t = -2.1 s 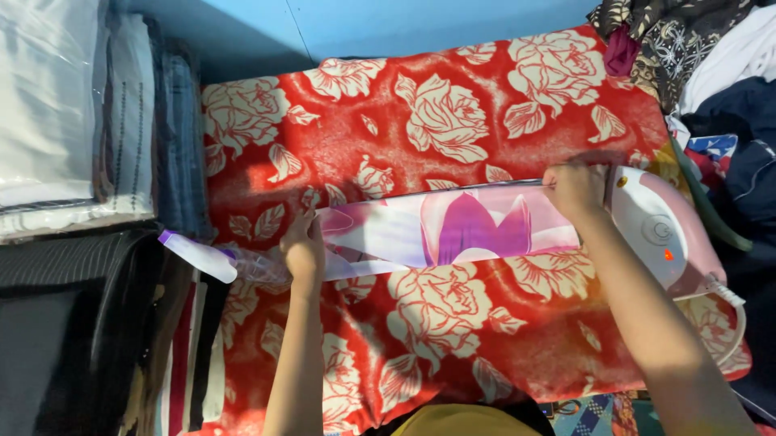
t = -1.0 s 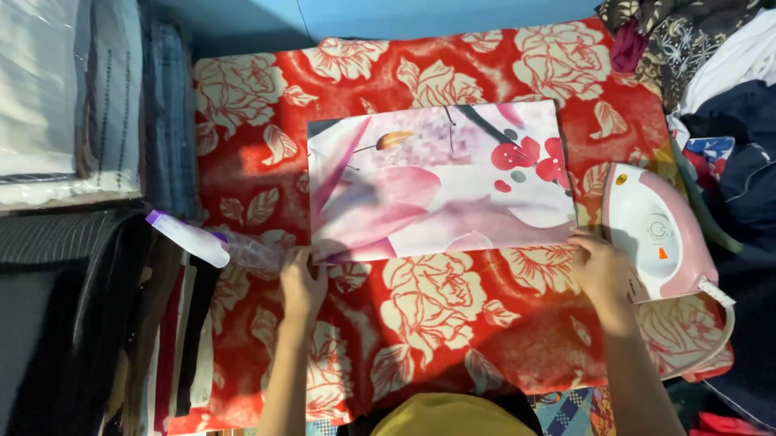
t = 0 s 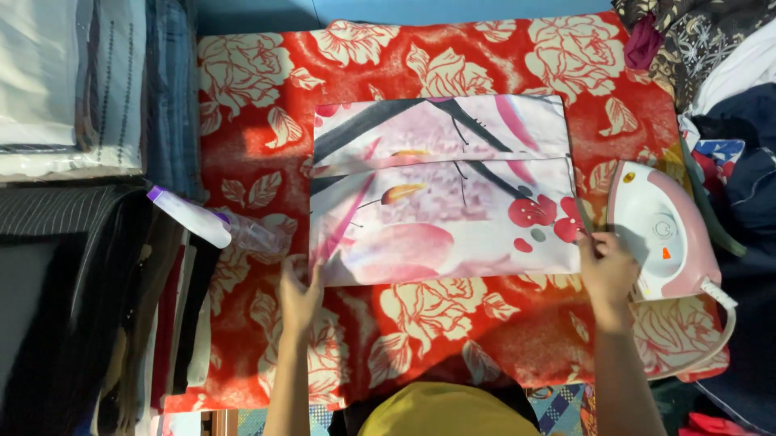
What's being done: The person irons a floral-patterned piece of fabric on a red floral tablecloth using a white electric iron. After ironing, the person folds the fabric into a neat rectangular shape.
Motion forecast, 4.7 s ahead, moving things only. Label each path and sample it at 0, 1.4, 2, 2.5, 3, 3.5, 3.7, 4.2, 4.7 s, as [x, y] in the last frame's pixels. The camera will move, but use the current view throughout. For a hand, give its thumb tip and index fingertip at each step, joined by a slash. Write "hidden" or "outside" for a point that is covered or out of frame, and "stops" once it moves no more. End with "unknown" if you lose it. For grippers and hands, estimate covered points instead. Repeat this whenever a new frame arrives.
pink and purple floral fabric: [444, 191] [440, 198] [442, 197] [442, 197] [446, 197] [448, 202] [451, 207] [446, 245] [445, 250]
left hand: [321, 265]/[307, 258] [328, 284]/[311, 277] [325, 288]/[310, 280] [368, 270]/[335, 239] [363, 225]/[341, 198] [326, 132]/[327, 123] [320, 170]/[321, 149] [326, 287]/[331, 279] [317, 290]/[330, 289]
right hand: [581, 237]/[593, 241] [575, 258]/[585, 275] [579, 264]/[589, 287] [506, 262]/[524, 226] [519, 195]/[530, 169] [550, 118]/[556, 111] [603, 145]/[585, 128] [583, 282]/[566, 253] [579, 290]/[558, 263]

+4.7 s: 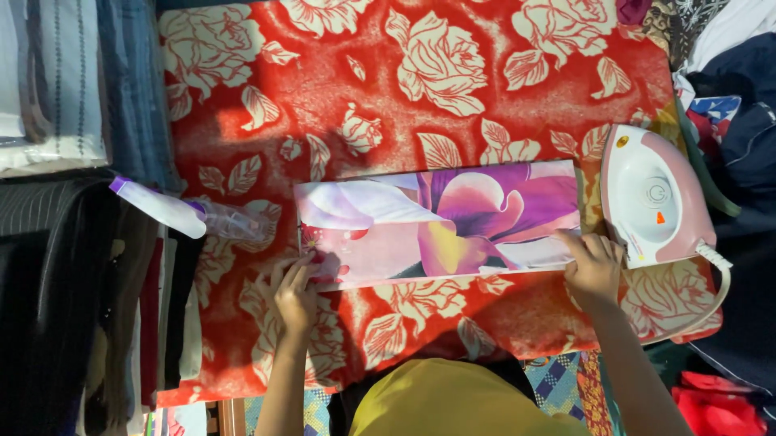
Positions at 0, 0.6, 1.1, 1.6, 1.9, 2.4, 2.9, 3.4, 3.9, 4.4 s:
pink and purple floral fabric: [439, 225] [437, 229] [437, 226] [440, 226] [440, 228] [439, 223] [435, 222] [454, 198] [451, 158] [453, 165]
left hand: [308, 274]/[322, 272] [308, 285]/[317, 279] [403, 214]/[409, 181] [418, 205]/[404, 174] [363, 215]/[337, 184] [399, 230]/[392, 201] [343, 224]/[296, 212] [324, 208]/[316, 228] [374, 191]/[364, 169] [387, 191]/[358, 162]
right hand: [576, 258]/[554, 233] [578, 260]/[559, 237] [463, 189]/[459, 179] [430, 201]/[429, 171] [516, 190]/[527, 160] [393, 234]/[381, 203] [534, 201]/[556, 172] [583, 129]/[612, 120] [369, 180]/[342, 156] [501, 124]/[502, 89]

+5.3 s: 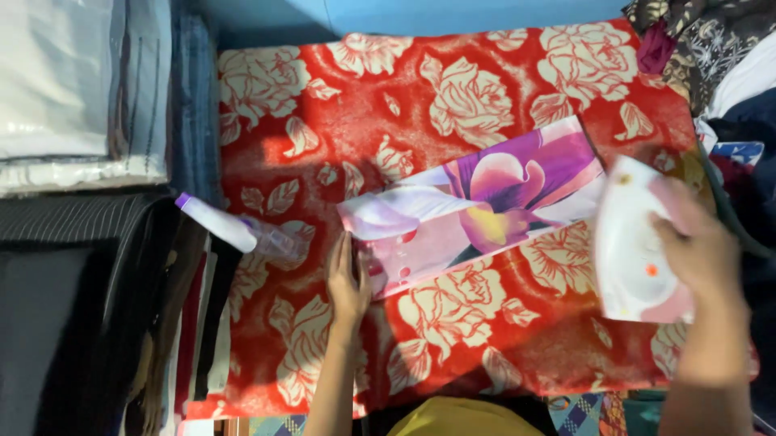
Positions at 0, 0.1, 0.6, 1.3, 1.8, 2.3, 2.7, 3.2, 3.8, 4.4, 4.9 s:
white and pink electric iron: [649, 242] [564, 245] [375, 236] [394, 254] [426, 229] [420, 229] [483, 210] [532, 197] [588, 189] [585, 180] [604, 215]
left hand: [363, 259]/[348, 234] [356, 259]/[349, 240] [327, 273]/[330, 248] [338, 260]/[346, 250] [389, 238]/[362, 210] [387, 240]/[362, 210] [392, 240]/[362, 209] stops
right hand: [657, 226]/[662, 185] [570, 238]/[564, 188] [348, 202]/[338, 177] [368, 234]/[365, 211] [403, 206]/[405, 178] [390, 205]/[393, 190] [457, 181]/[462, 162] [518, 168]/[520, 141] [578, 156]/[586, 130] [575, 143]/[585, 119] [589, 185]/[597, 159]

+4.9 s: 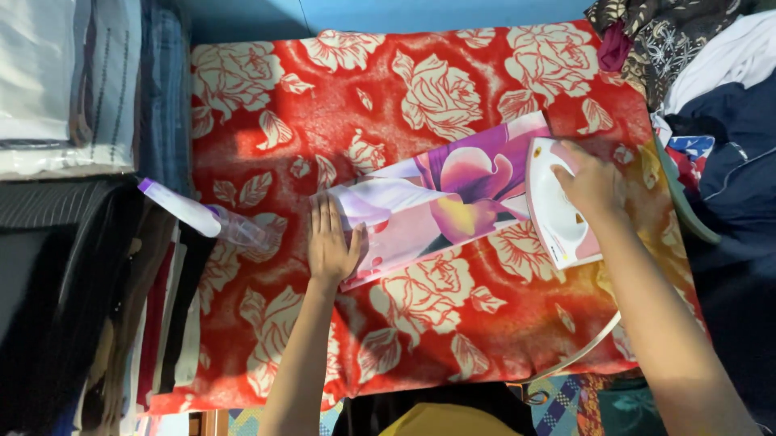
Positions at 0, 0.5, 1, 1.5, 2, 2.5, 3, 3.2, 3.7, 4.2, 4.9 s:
pink and purple floral fabric: [446, 200] [436, 196] [455, 194] [472, 184] [462, 185] [466, 185] [476, 186] [473, 186] stops
white and pink electric iron: [570, 202] [621, 252] stops
left hand: [365, 227]/[332, 197] [338, 238]/[315, 241] [357, 235]/[348, 232] [396, 175]/[378, 153] [363, 202]/[370, 180] [375, 171]/[366, 177] [410, 168]/[400, 161] [413, 169]/[415, 159] [412, 167]/[412, 142] [430, 204]/[414, 172] [423, 206]/[411, 172]
right hand: [555, 172]/[563, 147] [612, 215]/[647, 181] [384, 276]/[388, 229] [426, 245]/[443, 233] [398, 243]/[378, 235] [439, 239]/[434, 243] [427, 254]/[448, 244] [420, 263]/[464, 240] [412, 260]/[476, 245] [461, 232]/[502, 214] [418, 194]/[419, 167]

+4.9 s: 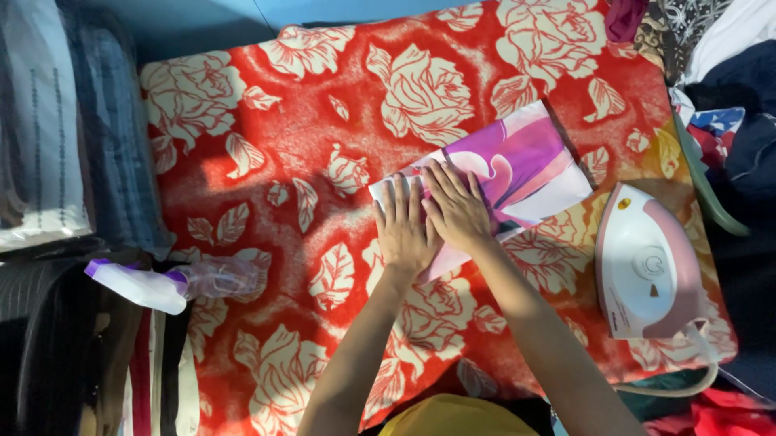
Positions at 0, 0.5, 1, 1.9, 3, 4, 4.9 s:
pink and purple floral fabric: [480, 193] [481, 191] [480, 187] [481, 189] [481, 188] [480, 182] outside
left hand: [433, 217]/[416, 179] [441, 220]/[412, 187] [448, 220]/[419, 184] [494, 223]/[462, 177] [426, 189]/[414, 144] [397, 175]/[393, 170] outside
right hand: [426, 203]/[424, 171] [447, 191]/[461, 185] [451, 184]/[469, 163] [542, 174]/[556, 162] [460, 220]/[489, 200] [428, 266]/[438, 261] outside

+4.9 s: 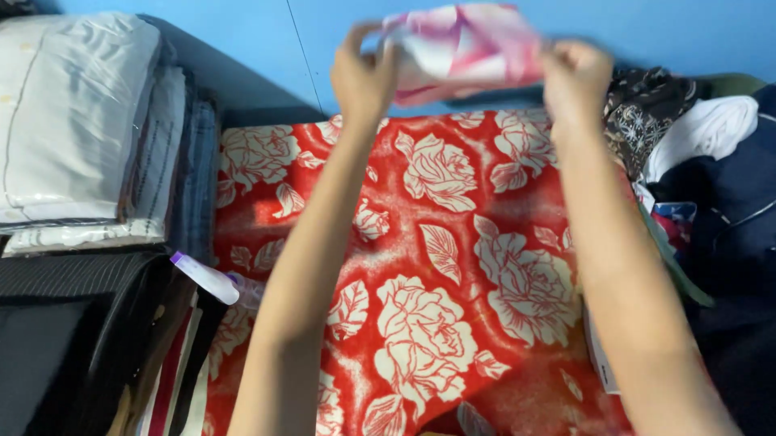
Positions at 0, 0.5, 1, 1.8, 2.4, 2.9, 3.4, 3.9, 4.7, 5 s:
pink and purple floral fabric: [461, 55] [440, 222] [443, 230] [439, 232] [443, 231] [444, 207] [436, 242] [436, 262] stops
left hand: [389, 49]/[382, 26] [397, 286]/[382, 274] [394, 274]/[382, 252] [415, 272]/[414, 257] [388, 264]/[416, 241] [405, 230]/[393, 233] [397, 264]/[390, 266] [395, 266]/[389, 261] [441, 265]/[425, 231] [440, 267]/[422, 233]
right hand: [541, 54]/[540, 54] [484, 292]/[492, 293] [479, 290]/[489, 303] [459, 279]/[464, 263] [495, 267]/[471, 244] [469, 243]/[479, 244] [480, 257]/[483, 260] [483, 262]/[485, 258] [449, 245]/[459, 219] [510, 239]/[521, 246]

